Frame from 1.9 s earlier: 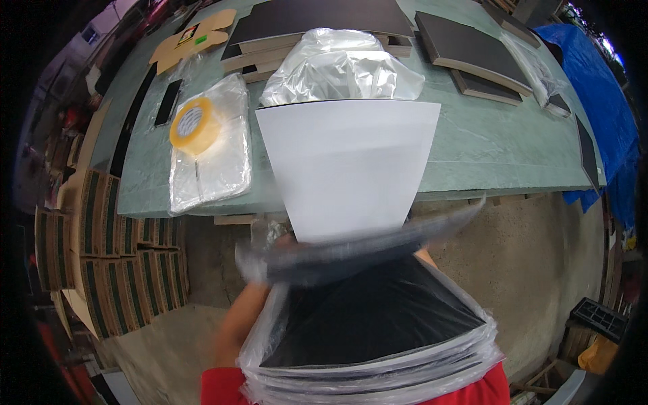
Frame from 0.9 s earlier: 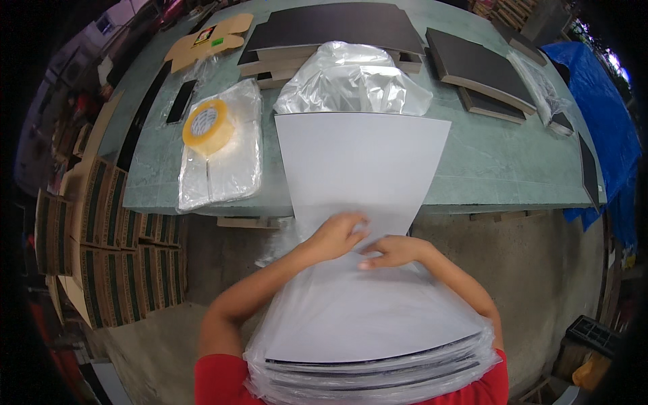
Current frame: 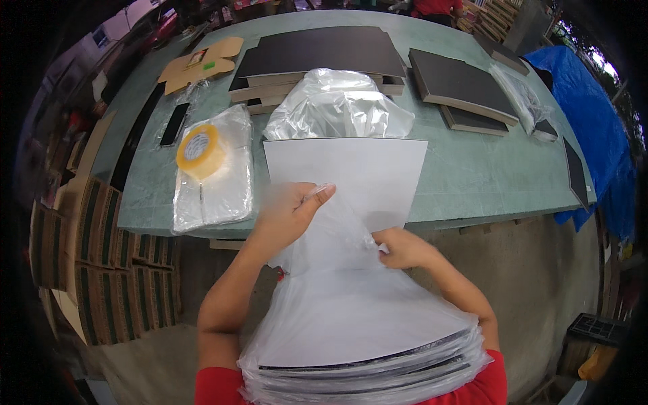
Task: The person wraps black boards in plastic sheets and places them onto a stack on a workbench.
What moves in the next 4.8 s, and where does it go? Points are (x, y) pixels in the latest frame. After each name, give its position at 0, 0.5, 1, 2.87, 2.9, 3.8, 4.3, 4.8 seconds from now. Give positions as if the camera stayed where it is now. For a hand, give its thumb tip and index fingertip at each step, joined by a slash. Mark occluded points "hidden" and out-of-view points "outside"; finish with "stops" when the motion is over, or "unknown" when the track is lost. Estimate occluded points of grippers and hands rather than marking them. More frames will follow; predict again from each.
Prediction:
clear plastic bag: (334, 228) (337, 231) (331, 230) (305, 221) (315, 226) (360, 238) (356, 244) (383, 267)
left hand: (333, 191)/(307, 215) (341, 209)/(313, 228) (320, 170)/(297, 169) (310, 242)/(308, 229) (327, 252)/(327, 240) (346, 234)/(352, 237) (330, 235)/(335, 247) (329, 343)/(324, 331)
right hand: (378, 256)/(369, 237) (367, 204)/(371, 172) (358, 225)/(363, 224) (368, 232)/(361, 227) (372, 229)/(361, 216) (394, 207)/(387, 212) (390, 279)/(384, 286) (424, 238)/(419, 232)

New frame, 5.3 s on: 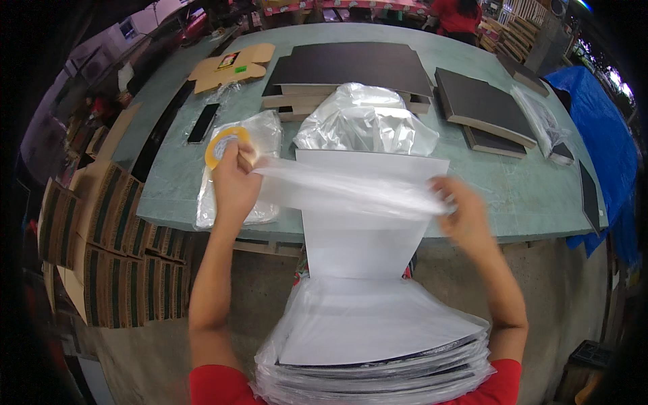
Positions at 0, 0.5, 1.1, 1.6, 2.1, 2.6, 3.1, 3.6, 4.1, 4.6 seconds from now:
black and white board: (364, 218) (373, 251) (370, 313) (370, 322) stops
clear plastic bag: (352, 190) (371, 250) (370, 292) (392, 307) (437, 252) stops
clear plastic bag: hidden hidden hidden hidden (366, 132) (368, 120) (368, 121) (374, 120) (342, 35) (342, 246)
left hand: (256, 166)/(252, 149) (267, 252)/(285, 228) (302, 311)/(317, 304) (338, 288)/(341, 288) (326, 288)/(326, 281) (399, 142)/(397, 134) (391, 145)/(391, 138) (385, 82)/(381, 81) (299, 12)/(298, 18) (331, 237)/(325, 240)
right hand: (439, 218)/(434, 184) (474, 259)/(461, 234) (459, 295)/(434, 295) (450, 184)/(443, 182) (404, 158)/(406, 161) (383, 346)/(339, 314) unknown

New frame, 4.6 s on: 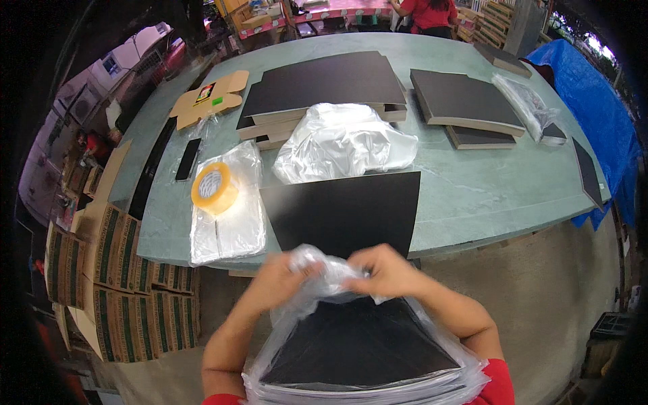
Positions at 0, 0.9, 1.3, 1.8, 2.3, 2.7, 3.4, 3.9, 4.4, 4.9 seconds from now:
clear plastic bag: (326, 273) (313, 270) (340, 275) (332, 261) (365, 251) (376, 276) (349, 286) (347, 291) (357, 300) (352, 307)
left hand: (313, 267)/(310, 269) (261, 247)/(274, 248) (287, 256)/(277, 263) (315, 262)/(302, 268) (190, 225)/(185, 208) (365, 268)/(382, 227) (337, 253)/(327, 262) unknown
right hand: (348, 292)/(342, 274) (373, 236)/(363, 237) (362, 250)/(363, 258) (357, 244)/(350, 251) (457, 181)/(449, 182) (404, 251)/(396, 253) (364, 257)/(369, 259) (409, 248)/(407, 247) (421, 252)/(421, 248) (417, 252)/(414, 251)

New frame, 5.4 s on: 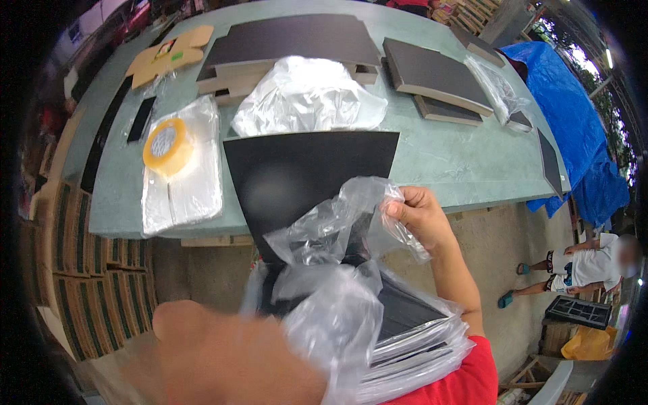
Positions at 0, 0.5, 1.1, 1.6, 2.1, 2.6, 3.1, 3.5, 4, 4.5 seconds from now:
black and white board: (306, 187) (306, 187) (306, 187) (306, 187) (306, 187) (306, 187) (306, 187) (306, 187) (306, 187) (315, 199)
clear plastic bag: (334, 273) (314, 222) (320, 233) (342, 240) (334, 232) (334, 234) (327, 272) (346, 217) (309, 202) (307, 176)
left hand: outside (255, 193)/(250, 194) (331, 226)/(322, 229) (334, 179)/(334, 197) (304, 217)/(301, 223) (308, 186)/(309, 206) (290, 314)/(283, 305) (286, 295)/(290, 280) (241, 230)/(240, 222) (208, 180)/(211, 137)
right hand: (389, 209)/(385, 208) (426, 184)/(419, 213) (467, 127)/(461, 122) (350, 243)/(351, 258) (532, 129)/(516, 117) (357, 250)/(349, 250) (399, 241)/(402, 239) (404, 204)/(402, 195) (389, 242)/(385, 238) (406, 168)/(392, 136)

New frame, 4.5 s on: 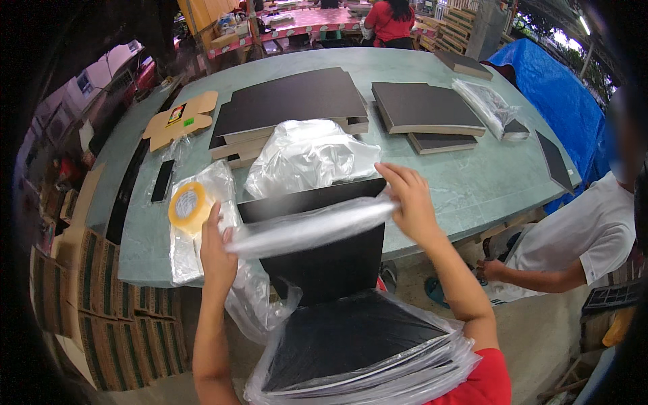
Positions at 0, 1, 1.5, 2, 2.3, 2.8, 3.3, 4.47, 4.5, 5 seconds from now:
black and white board: (319, 248) (342, 326) (346, 334) (345, 341) stops
clear plastic bag: (309, 228) (342, 326) (346, 334) (345, 341) stops
clear plastic bag: (258, 306) (258, 306) (258, 306) (269, 287) (334, 272) (318, 301) (317, 302) (322, 278) (324, 279) (364, 284)
left hand: (222, 240)/(220, 203) (288, 305)/(284, 305) (264, 361)/(281, 349) (351, 258)/(351, 250) (317, 260)/(325, 261) (316, 270)/(312, 284) (303, 264)/(307, 278) (335, 294)/(330, 286) (346, 302)/(342, 295) (328, 303)/(338, 299)
right hand: (398, 205)/(379, 179) (376, 285)/(378, 283) (429, 325)/(394, 339) (318, 302)/(322, 296) (342, 295)/(339, 287) (370, 244)/(366, 217) (340, 278)/(342, 275) (371, 256)/(369, 240) (378, 246)/(376, 225) (382, 297)/(367, 303)

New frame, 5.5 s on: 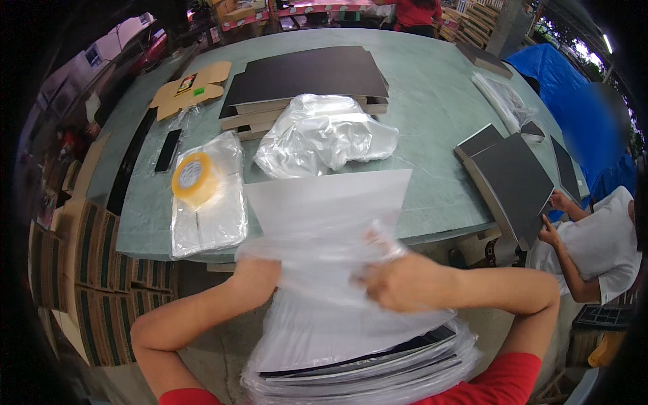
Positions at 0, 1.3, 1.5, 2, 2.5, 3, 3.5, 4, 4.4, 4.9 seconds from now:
stack of plastic-wrapped boards: (362, 359) (362, 359) (362, 359) (362, 359) (399, 308) (355, 339) (288, 185) (331, 87) (243, 174) (369, 133)
black and white board: (329, 218) (354, 317) (328, 330) (344, 309) (350, 300) (350, 328) hidden hidden hidden hidden
clear plastic bag: (319, 265) (355, 318) (329, 332) (343, 310) (346, 301) (351, 330) hidden hidden hidden hidden
left hand: (269, 272)/(272, 257) (282, 277)/(284, 277) (282, 285)/(279, 282) (288, 283)/(293, 284) (300, 285)/(303, 283) (267, 311)/(265, 302) (290, 243)/(266, 212) (286, 94)/(256, 66) (348, 130)/(325, 80) (287, 177)/(268, 166)
right hand: (378, 303)/(380, 291) (386, 275)/(388, 275) (385, 270)/(383, 272) (375, 268)/(374, 270) (366, 278)/(368, 278) (412, 309)/(413, 289) (412, 223)/(434, 182) (423, 95)/(447, 54) (346, 124)/(360, 43) (384, 165)/(403, 145)

